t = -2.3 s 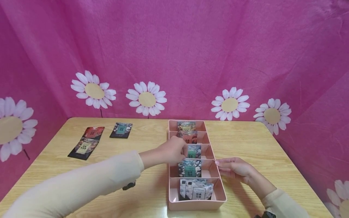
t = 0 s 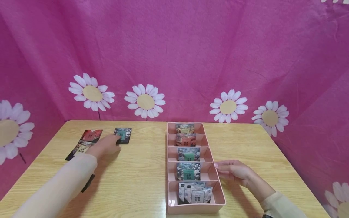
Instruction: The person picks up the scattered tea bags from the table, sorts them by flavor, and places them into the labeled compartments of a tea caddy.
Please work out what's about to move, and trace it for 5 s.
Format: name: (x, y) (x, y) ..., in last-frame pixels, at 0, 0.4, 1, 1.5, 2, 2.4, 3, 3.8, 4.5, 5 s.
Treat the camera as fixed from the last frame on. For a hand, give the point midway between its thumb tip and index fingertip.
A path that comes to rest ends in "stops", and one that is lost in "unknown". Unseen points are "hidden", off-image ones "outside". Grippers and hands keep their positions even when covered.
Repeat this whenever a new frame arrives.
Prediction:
teal and black floral tea bag: (122, 136) (125, 140) (134, 152) (140, 162) (141, 162) (141, 162) (140, 165) (143, 168) (147, 165) (156, 159)
left hand: (126, 141) (129, 146) (136, 162) (141, 169) (143, 157) (143, 156) (141, 155) (143, 154) (145, 151) (153, 144)

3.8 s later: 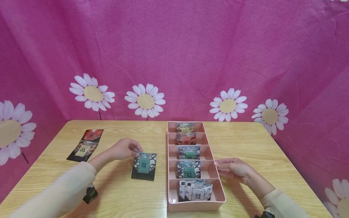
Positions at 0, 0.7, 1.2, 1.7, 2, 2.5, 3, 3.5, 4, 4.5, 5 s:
teal and black floral tea bag: (144, 166) (147, 163) (157, 156) (169, 155) (176, 157) (190, 160) (197, 169) (200, 171) stops
left hand: (144, 153) (146, 150) (153, 143) (164, 142) (173, 143) (185, 147) (190, 156) (194, 163) (192, 159) (165, 140) (121, 134)

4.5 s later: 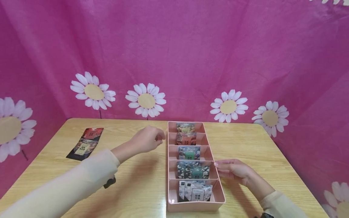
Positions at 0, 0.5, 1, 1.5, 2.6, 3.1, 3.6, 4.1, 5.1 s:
yellow and black tea bag: (82, 149) (85, 149) (88, 149) hidden (122, 155) (123, 158) (126, 158) (130, 159) (144, 146)
left hand: (165, 140) (121, 133) (94, 144) unknown

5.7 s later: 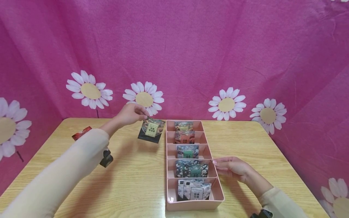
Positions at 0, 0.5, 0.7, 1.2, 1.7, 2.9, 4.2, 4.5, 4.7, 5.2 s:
yellow and black tea bag: (152, 130) (162, 118) (168, 116) (176, 117) (183, 124) (183, 126) stops
red and black tea bag: (82, 133) (82, 133) (82, 133) (82, 133) (82, 133) (82, 133) (93, 133) (97, 134) (100, 134) (115, 135)
left hand: (151, 117) (159, 106) (164, 105) (172, 107) (178, 114) (175, 120) (93, 137) unknown

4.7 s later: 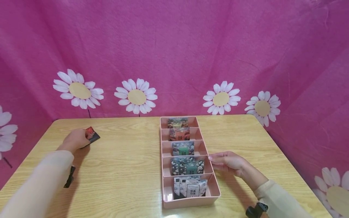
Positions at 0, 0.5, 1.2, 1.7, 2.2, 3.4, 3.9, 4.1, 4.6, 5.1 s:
red and black tea bag: (90, 136) (106, 137) (117, 143) (115, 144) (116, 145) (126, 149) (134, 148) (136, 146) (142, 138) (151, 130)
left hand: (93, 141) (109, 141) (121, 145) (116, 140) (115, 142) (126, 138) (133, 137) (136, 135) (141, 128) (150, 120)

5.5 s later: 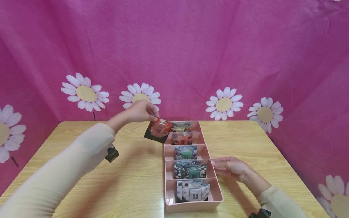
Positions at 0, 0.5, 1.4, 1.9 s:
red and black tea bag: (158, 130) (166, 128) (183, 133) (185, 139)
left hand: (160, 119) (167, 117) (182, 122) (183, 132)

